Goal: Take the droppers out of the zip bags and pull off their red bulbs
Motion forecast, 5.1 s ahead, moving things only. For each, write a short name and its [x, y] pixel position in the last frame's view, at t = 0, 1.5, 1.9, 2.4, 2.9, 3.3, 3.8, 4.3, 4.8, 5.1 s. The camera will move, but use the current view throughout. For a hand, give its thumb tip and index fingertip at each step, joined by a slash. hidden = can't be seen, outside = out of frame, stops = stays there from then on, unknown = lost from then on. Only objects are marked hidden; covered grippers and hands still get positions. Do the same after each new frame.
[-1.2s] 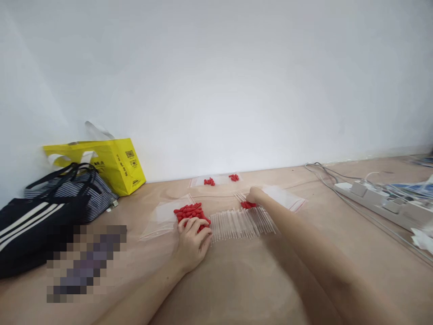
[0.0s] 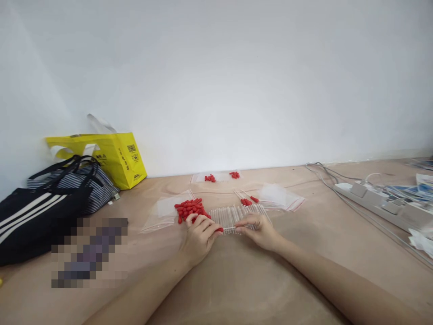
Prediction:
clear glass dropper tube: [234, 228] [233, 240] [233, 239] [236, 222] [236, 219] [236, 220] hidden hidden hidden hidden
red rubber dropper bulb: [219, 230] [223, 241] [223, 240] [214, 231] [204, 213] [198, 203] hidden hidden hidden hidden
clear glass dropper tube: [239, 195] [239, 195] [239, 195] [239, 195] [239, 195] [239, 195] [243, 194] [248, 201] [239, 226] [236, 232]
red rubber dropper bulb: [248, 202] [248, 202] [248, 202] [248, 202] [248, 202] [248, 202] [250, 202] [237, 208] [223, 228] [226, 233]
left hand: [222, 230]/[223, 231] [215, 238]/[222, 242] [214, 238]/[222, 242] [208, 229]/[212, 229] [204, 200]/[202, 200] [206, 200]/[203, 203] [210, 232]/[210, 236] [217, 231]/[220, 227] [225, 228]/[225, 229] [225, 232]/[227, 232]
right hand: [235, 231]/[233, 230] [237, 240]/[233, 242] [237, 240]/[234, 243] [244, 226]/[237, 223] [240, 213]/[235, 216] [236, 214]/[235, 214] [249, 199]/[249, 195] [244, 201]/[245, 201] [241, 226]/[240, 227] [236, 234]/[231, 232]

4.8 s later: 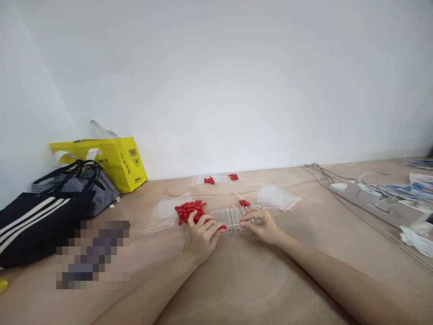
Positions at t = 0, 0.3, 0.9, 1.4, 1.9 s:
clear glass dropper tube: [237, 225] [234, 231] [233, 237] [243, 223] [243, 221]
red rubber dropper bulb: [223, 227] [225, 232] [225, 237] [195, 224] [173, 215]
left hand: [224, 228]/[225, 229] [225, 231]/[226, 232] [219, 235]/[224, 239] [201, 226]/[206, 225] [173, 216]/[173, 212]
right hand: [240, 226]/[239, 227] [235, 233]/[230, 232] [237, 236]/[236, 240] [247, 225]/[241, 224] [248, 220]/[239, 215]

